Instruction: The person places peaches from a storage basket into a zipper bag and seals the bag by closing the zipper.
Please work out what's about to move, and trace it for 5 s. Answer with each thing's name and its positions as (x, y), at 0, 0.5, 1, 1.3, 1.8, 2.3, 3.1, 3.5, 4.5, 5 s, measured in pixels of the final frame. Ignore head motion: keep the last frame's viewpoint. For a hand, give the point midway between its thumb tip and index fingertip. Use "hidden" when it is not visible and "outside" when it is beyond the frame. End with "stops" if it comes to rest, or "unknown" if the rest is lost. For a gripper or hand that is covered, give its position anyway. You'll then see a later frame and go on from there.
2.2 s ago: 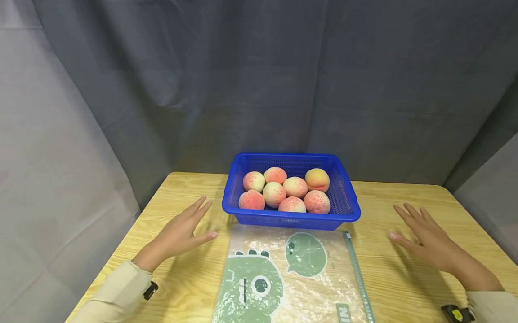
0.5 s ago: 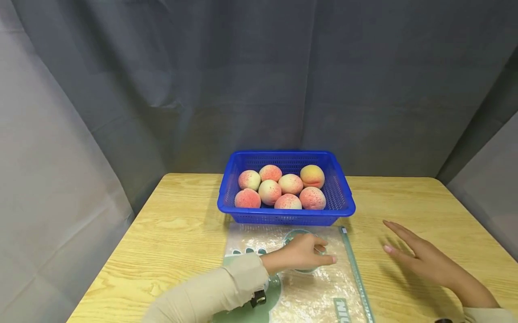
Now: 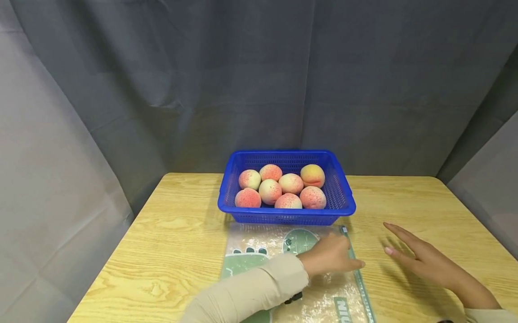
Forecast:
left hand: (358, 262) (364, 265) (359, 263) (354, 265) (353, 262) (352, 255) (352, 252) (345, 252) (305, 244) (311, 246)
right hand: (390, 232) (390, 234) (388, 235) (390, 237) (393, 238) (384, 242) (363, 266) (367, 270) (373, 266) (366, 266)

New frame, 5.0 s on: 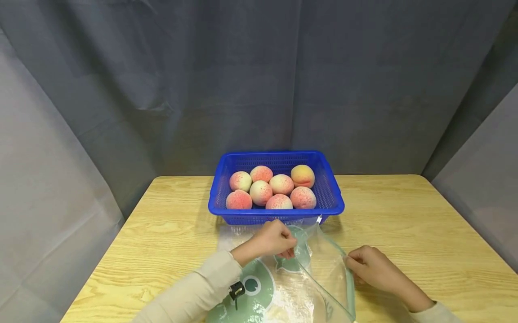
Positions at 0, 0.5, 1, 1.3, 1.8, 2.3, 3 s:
left hand: (301, 246) (311, 270) (309, 268) (312, 266) (316, 263) (318, 264) (320, 267)
right hand: (355, 264) (354, 272) (353, 273) (350, 271) (349, 252) (339, 201) (309, 177)

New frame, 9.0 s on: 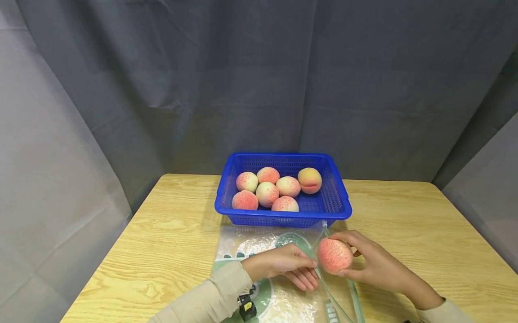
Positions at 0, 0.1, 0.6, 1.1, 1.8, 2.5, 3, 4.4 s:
left hand: (323, 270) (324, 270) (325, 269) (323, 266) (322, 259) stops
right hand: (338, 252) (336, 254) (333, 255) (339, 247) (338, 242) (341, 243) (341, 209) unknown

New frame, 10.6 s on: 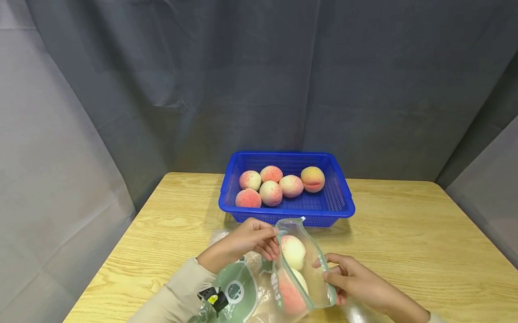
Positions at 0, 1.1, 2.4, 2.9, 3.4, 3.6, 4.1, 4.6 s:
clear zipper bag with green dinosaur print: (267, 280) (265, 254) (290, 268) (292, 270) (293, 271) (290, 271) (275, 272) (274, 274)
pink and cream peach: (291, 290) (256, 278) (269, 272) hidden hidden hidden hidden hidden
left hand: (286, 238) (265, 195) (315, 230) (299, 254) (292, 279) (284, 280) (299, 252) (325, 253)
right hand: (323, 268) (329, 239) (349, 262) unknown

